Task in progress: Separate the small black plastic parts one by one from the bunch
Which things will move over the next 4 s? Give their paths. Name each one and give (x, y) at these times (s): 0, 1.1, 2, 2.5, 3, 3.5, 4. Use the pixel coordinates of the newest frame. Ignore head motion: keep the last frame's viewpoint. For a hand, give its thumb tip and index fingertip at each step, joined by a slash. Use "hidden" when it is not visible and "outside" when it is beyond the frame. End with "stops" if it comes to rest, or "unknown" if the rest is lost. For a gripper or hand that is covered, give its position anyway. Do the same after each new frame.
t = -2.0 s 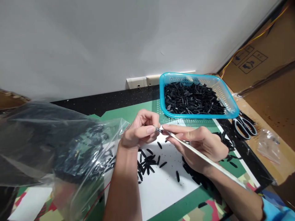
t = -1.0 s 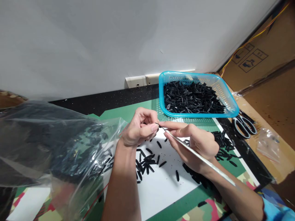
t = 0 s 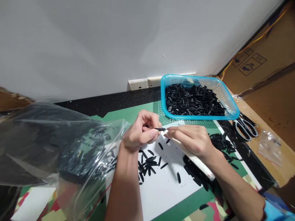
white-handled craft knife: (192, 157) (170, 162) stops
bunch of small black plastic parts: hidden hidden (150, 134) (148, 136) (145, 143) (145, 138) hidden
small black plastic part: hidden hidden hidden hidden hidden (159, 128) (200, 46)
left hand: (162, 136)/(151, 136) (166, 141)/(156, 139) (162, 109)/(172, 123) (162, 107)/(168, 119) (162, 112)/(165, 130) (162, 108)/(161, 122) outside/(189, 74)
right hand: (174, 133)/(170, 139) (171, 137)/(168, 133) (200, 141)/(205, 149) (183, 130)/(183, 134) (154, 137)/(154, 142) (164, 125)/(164, 129) (215, 37)/(205, 55)

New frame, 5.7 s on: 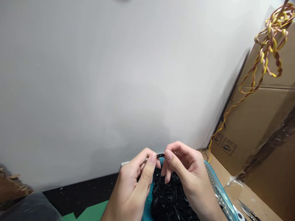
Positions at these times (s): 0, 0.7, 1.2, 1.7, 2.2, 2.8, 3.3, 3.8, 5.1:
small black plastic part: (160, 155) (160, 158) (160, 157) (168, 158) hidden hidden hidden hidden hidden
left hand: (158, 153)/(159, 176) (156, 156)/(160, 178) (158, 157)/(154, 183) (149, 150)/(158, 163) (151, 151)/(158, 155) (165, 157)/(167, 175) (162, 157)/(164, 165) (161, 155)/(162, 168) (159, 155)/(155, 179)
right hand: (164, 150)/(163, 162) (163, 149)/(163, 165) (163, 150)/(162, 167) (168, 149)/(172, 169) (147, 177)/(149, 185) (166, 152)/(167, 159) (167, 152)/(164, 155) (162, 161)/(164, 157) (162, 156)/(162, 164)

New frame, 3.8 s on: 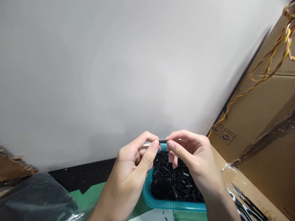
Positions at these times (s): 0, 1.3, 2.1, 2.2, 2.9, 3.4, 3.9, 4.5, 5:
bunch of small black plastic parts: hidden hidden hidden hidden hidden hidden hidden (147, 166) (141, 162)
small black plastic part: (163, 141) (161, 143) (160, 143) (160, 143) (155, 146) (156, 147) (155, 147) hidden hidden
left hand: (161, 141)/(161, 154) (158, 141)/(154, 164) (159, 141)/(152, 165) (159, 142)/(152, 166) (150, 137)/(134, 166) (150, 140)/(136, 168) (151, 139)/(135, 168) (144, 129)/(158, 140) (98, 137)/(141, 129)
right hand: (162, 147)/(164, 143) (162, 142)/(162, 150) (154, 148)/(161, 153) (154, 148)/(161, 155) (152, 161)/(163, 168) (157, 168)/(154, 172) (157, 193)/(147, 204) (154, 165)/(151, 170) (138, 171)/(132, 169)

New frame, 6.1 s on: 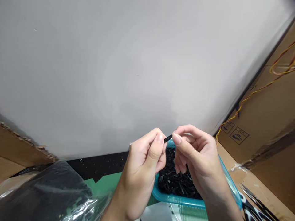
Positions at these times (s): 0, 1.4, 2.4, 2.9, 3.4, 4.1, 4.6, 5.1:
small black plastic part: (168, 138) (171, 145) (171, 147) (170, 145) (175, 146) (171, 144) (173, 146) (174, 145)
left hand: (165, 131)/(159, 160) (171, 138)/(169, 159) (170, 141)/(172, 163) (172, 142)/(172, 166) (169, 146)/(169, 163) (171, 138)/(173, 160) (169, 143)/(168, 162) (170, 141)/(170, 158)
right hand: (171, 136)/(171, 138) (172, 145)/(162, 153) (169, 150)/(170, 174) (169, 147)/(160, 162) (169, 156)/(174, 171) (166, 152)/(164, 157) (167, 153)/(169, 163) (166, 151)/(166, 159)

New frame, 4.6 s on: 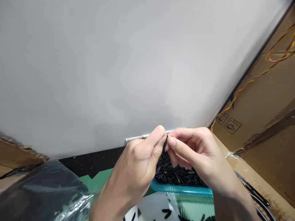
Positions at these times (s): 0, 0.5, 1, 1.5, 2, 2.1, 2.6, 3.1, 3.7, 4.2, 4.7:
small black plastic part: (166, 140) (167, 139) (165, 137) (163, 131) (167, 131) (166, 131) (174, 125) hidden hidden hidden hidden
small black plastic part: hidden hidden hidden hidden hidden hidden hidden hidden (149, 149) (164, 134) (171, 134)
left hand: (163, 137)/(161, 156) (163, 136)/(164, 152) (162, 129)/(164, 152) (158, 127)/(155, 153) (159, 123)/(160, 145) (158, 122)/(159, 145) (146, 116)/(161, 127) (137, 116)/(153, 117) (136, 116)/(154, 128) (160, 123)/(157, 147) (168, 129)/(166, 150)
right hand: (160, 148)/(161, 158) (159, 146)/(159, 154) (156, 144)/(162, 154) (162, 136)/(161, 145) (171, 130)/(165, 143) (168, 133)/(165, 144) (175, 126)/(175, 133) (151, 160)/(150, 174) (155, 144)/(157, 152) (169, 129)/(169, 140) (171, 122)/(174, 140)

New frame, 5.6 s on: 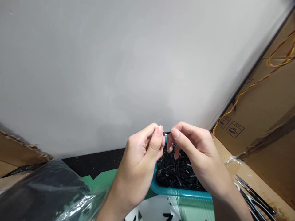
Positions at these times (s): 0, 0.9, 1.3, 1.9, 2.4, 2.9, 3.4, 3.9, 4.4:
left hand: (166, 124)/(159, 151) (139, 117)/(154, 113) (130, 119)/(155, 113) (170, 130)/(171, 146) (166, 128)/(170, 152) (166, 127)/(165, 154) (140, 114)/(152, 111) (156, 124)/(158, 111) (170, 129)/(164, 114)
right hand: (169, 129)/(173, 150) (154, 155)/(154, 165) (155, 156)/(154, 167) (176, 127)/(176, 136) (172, 127)/(173, 139) (174, 125)/(175, 139) (154, 152)/(155, 160) (152, 158)/(160, 168) (163, 161)/(164, 167)

